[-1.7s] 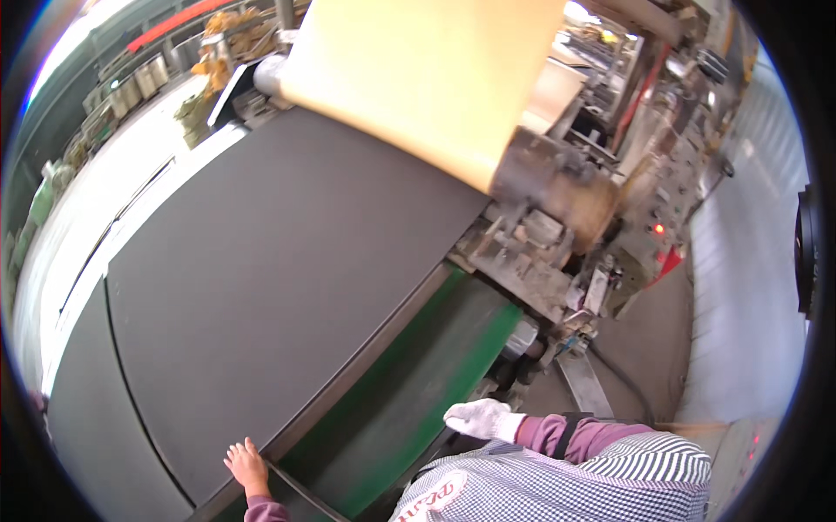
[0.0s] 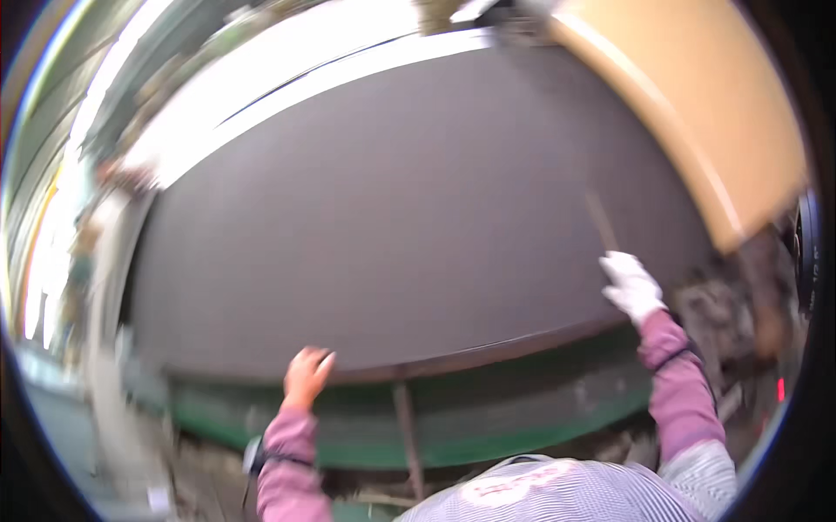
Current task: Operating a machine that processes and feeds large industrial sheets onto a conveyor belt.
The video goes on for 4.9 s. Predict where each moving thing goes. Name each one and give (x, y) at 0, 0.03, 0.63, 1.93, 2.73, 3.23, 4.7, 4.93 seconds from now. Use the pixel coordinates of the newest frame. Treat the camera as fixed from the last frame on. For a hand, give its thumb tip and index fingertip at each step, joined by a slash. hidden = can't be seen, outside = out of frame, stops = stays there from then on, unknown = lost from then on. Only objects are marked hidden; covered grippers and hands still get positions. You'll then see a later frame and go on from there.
large dark gray sheet: (359, 209) (373, 206) (468, 180) (456, 164) (485, 186) (526, 176) (526, 176) hidden
large dark gray sheet: hidden hidden hidden (146, 218) (146, 218) (213, 254) (487, 177) (496, 183)
left hand: (333, 359)/(328, 354) (336, 361)/(332, 354) (412, 345)/(402, 333) (319, 323)/(309, 333) (365, 346)/(355, 353) (274, 340)/(267, 353) (402, 363)/(396, 339) (477, 352)/(465, 320)
right hand: (615, 290)/(609, 264) (618, 289)/(613, 266) (625, 356)/(626, 341) outside outside (613, 452)/(618, 450) (636, 328)/(638, 313) (584, 431)/(589, 415)

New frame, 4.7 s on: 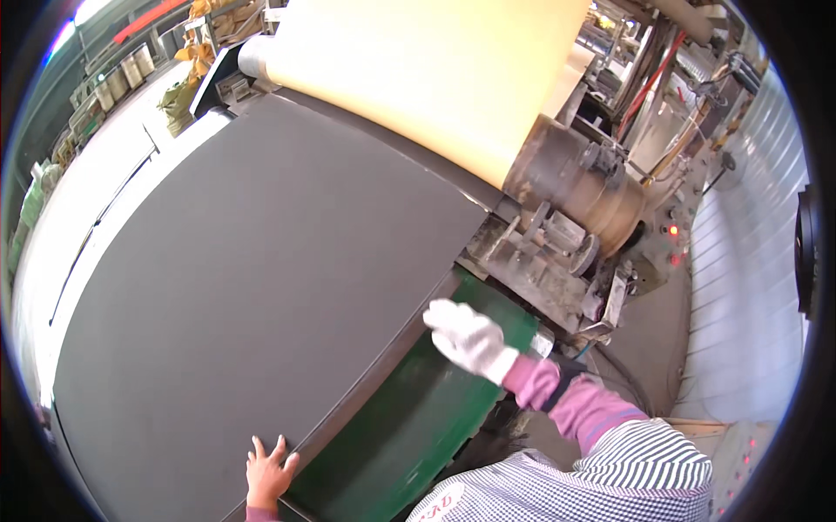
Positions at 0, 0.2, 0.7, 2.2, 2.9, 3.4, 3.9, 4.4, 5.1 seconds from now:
large dark gray sheet: (248, 287) (251, 295) (210, 349) (226, 313) (226, 313) (226, 313) (226, 313) hidden hidden
large dark gray sheet: hidden hidden hidden hidden (123, 440) (152, 372) (224, 306) (226, 325) (180, 342)
left hand: (292, 459)/(277, 443) (332, 419)/(310, 400) (253, 486)/(255, 495) (218, 478)/(214, 479) (259, 471)/(254, 464) (225, 521)/(216, 515) (273, 480)/(266, 465) (313, 415)/(296, 399) (285, 441)/(278, 452)
right hand: (441, 327)/(433, 315) (459, 424)/(452, 412) (522, 439)/(521, 431) (496, 395)/(490, 386) (304, 412)/(295, 385) (378, 320)/(363, 299) (425, 273)/(417, 260) (447, 424)/(436, 411) (490, 441)/(489, 437)

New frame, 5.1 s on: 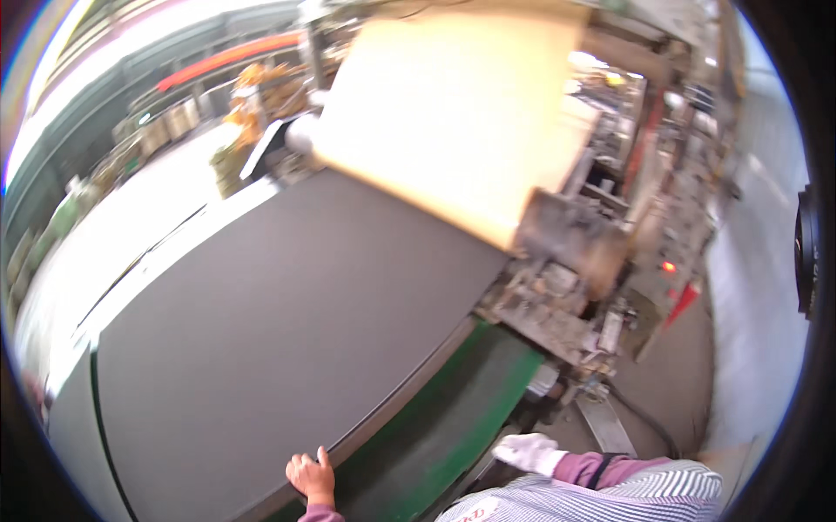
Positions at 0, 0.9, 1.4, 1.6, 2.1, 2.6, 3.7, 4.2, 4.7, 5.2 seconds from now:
large dark gray sheet: (281, 326) (332, 315) (229, 381) (229, 381) (229, 381) (229, 381) hidden hidden hidden hidden
large dark gray sheet: (76, 444) (76, 444) (76, 444) (149, 439) (196, 403) (253, 345) (296, 333) (222, 384) (286, 341) (320, 314)
left hand: (320, 450)/(310, 462) (247, 486)/(242, 477) (308, 458)/(295, 455) (246, 491)/(239, 495) (268, 493)/(267, 491) (243, 516)/(238, 510) (249, 503)/(248, 507) (330, 448)/(319, 457) (290, 489)/(279, 491) (340, 451)/(324, 440)
right hand: (501, 454)/(500, 455) (510, 455)/(514, 454) (465, 439)/(463, 436) (414, 424)/(403, 417) (376, 399)/(368, 386) (439, 325)/(435, 319) (476, 450)/(469, 439) (489, 446)/(483, 446) (489, 450)/(484, 445) (485, 459)/(479, 454)

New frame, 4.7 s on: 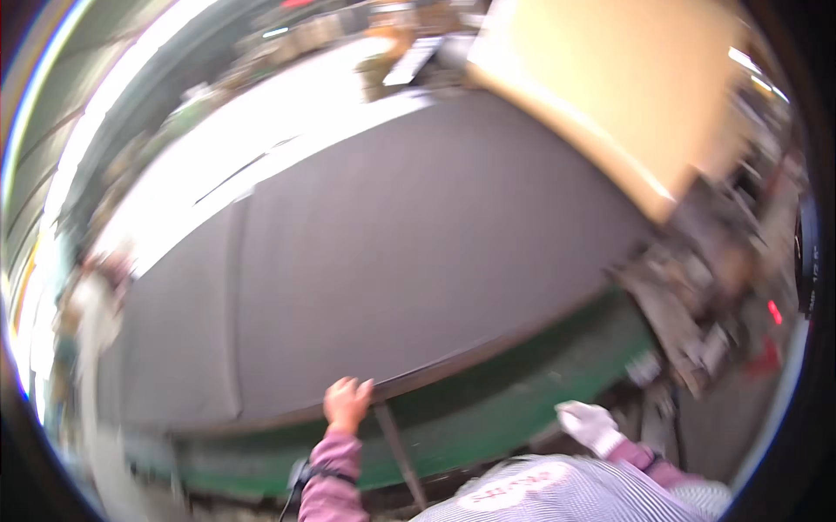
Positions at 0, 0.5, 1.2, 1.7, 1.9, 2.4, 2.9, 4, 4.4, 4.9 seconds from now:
large dark gray sheet: (425, 241) (462, 226) (554, 173) (554, 173) (554, 173) (554, 173) hidden hidden hidden hidden
large dark gray sheet: (170, 326) (170, 326) (273, 307) (354, 267) (391, 247) (446, 230) (498, 195) (475, 196) (478, 204) (459, 230)
left hand: (367, 385)/(354, 383) (435, 364)/(424, 348) (302, 401)/(292, 400) (303, 413)/(298, 406) (327, 406)/(323, 396) (423, 373)/(422, 358) (437, 318)/(432, 317) (359, 366)/(351, 362) (361, 378)/(365, 364) (456, 355)/(431, 344)
right hand: (564, 417)/(562, 411) (556, 425)/(552, 418) (491, 353)/(482, 337) (526, 296)/(521, 290) (555, 277)/(551, 275) (602, 385)/(603, 371) (590, 429)/(593, 414) (608, 446)/(605, 439) (606, 439)/(603, 432) (578, 385)/(575, 378)

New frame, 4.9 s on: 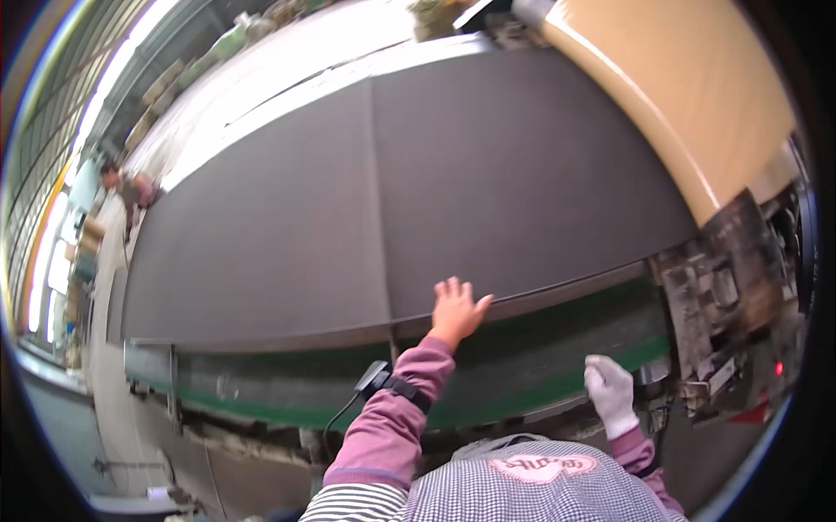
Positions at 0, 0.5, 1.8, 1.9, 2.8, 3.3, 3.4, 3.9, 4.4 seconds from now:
large dark gray sheet: (522, 176) (553, 161) hidden hidden hidden hidden hidden hidden hidden
large dark gray sheet: (255, 228) (334, 204) (525, 183) (527, 182) (540, 152) (442, 191) (464, 185) (548, 175) (543, 170)
large dark gray sheet: hidden hidden hidden hidden hidden (184, 258) (184, 258) (184, 258) (308, 210)
left hand: (487, 301)/(465, 284) (293, 323)/(282, 321) (500, 298)/(490, 282) (503, 298)/(493, 282) (418, 301)/(420, 292) (433, 298)/(429, 292) (422, 306)/(413, 307) (466, 294)/(447, 292) (384, 309)/(375, 303)
right hand: (593, 371)/(593, 362) (488, 283)/(493, 266) (595, 369)/(599, 355) (590, 374)/(594, 360) (565, 400)/(565, 386) (580, 393)/(577, 384) (577, 394)/(574, 383) (568, 391)/(567, 387) (484, 305)/(484, 278)

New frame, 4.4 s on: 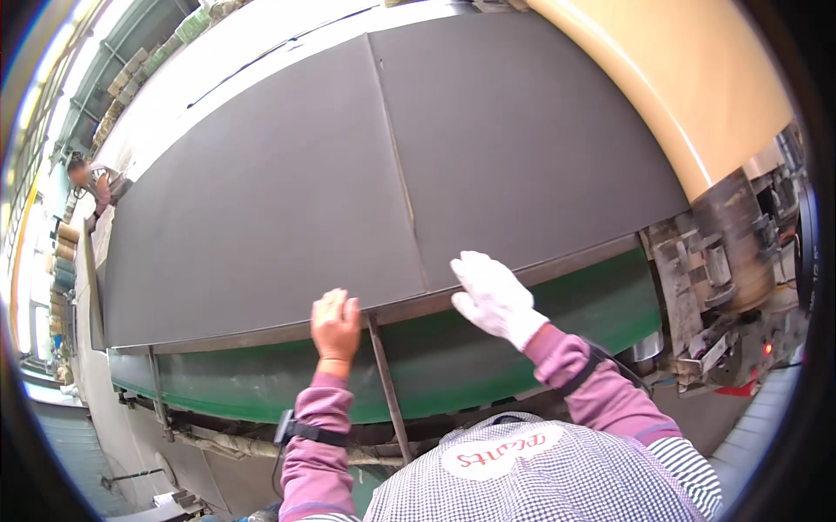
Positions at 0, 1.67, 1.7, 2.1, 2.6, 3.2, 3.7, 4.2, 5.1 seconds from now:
large dark gray sheet: (261, 202) (493, 163) (492, 164) (465, 153) (444, 170) (479, 146) (496, 160) (521, 149) (521, 149)
large dark gray sheet: hidden hidden hidden hidden (139, 253) (139, 253) (139, 253) (274, 209) (432, 161)
left hand: (354, 302)/(343, 295) (464, 290)/(453, 271) (462, 286)/(452, 268) (343, 304)/(339, 305) (399, 290)/(392, 284) (361, 286)/(361, 277) (437, 291)/(417, 298) (296, 314)/(291, 315) (341, 317)/(343, 307)
right hand: (461, 295)/(460, 264) (563, 358)/(565, 344) (554, 372)/(556, 357) (570, 454)/(569, 456) (559, 459)/(562, 458) (567, 431)/(572, 425) (595, 378)/(595, 374) (444, 274)/(441, 258) (596, 231)/(597, 224)

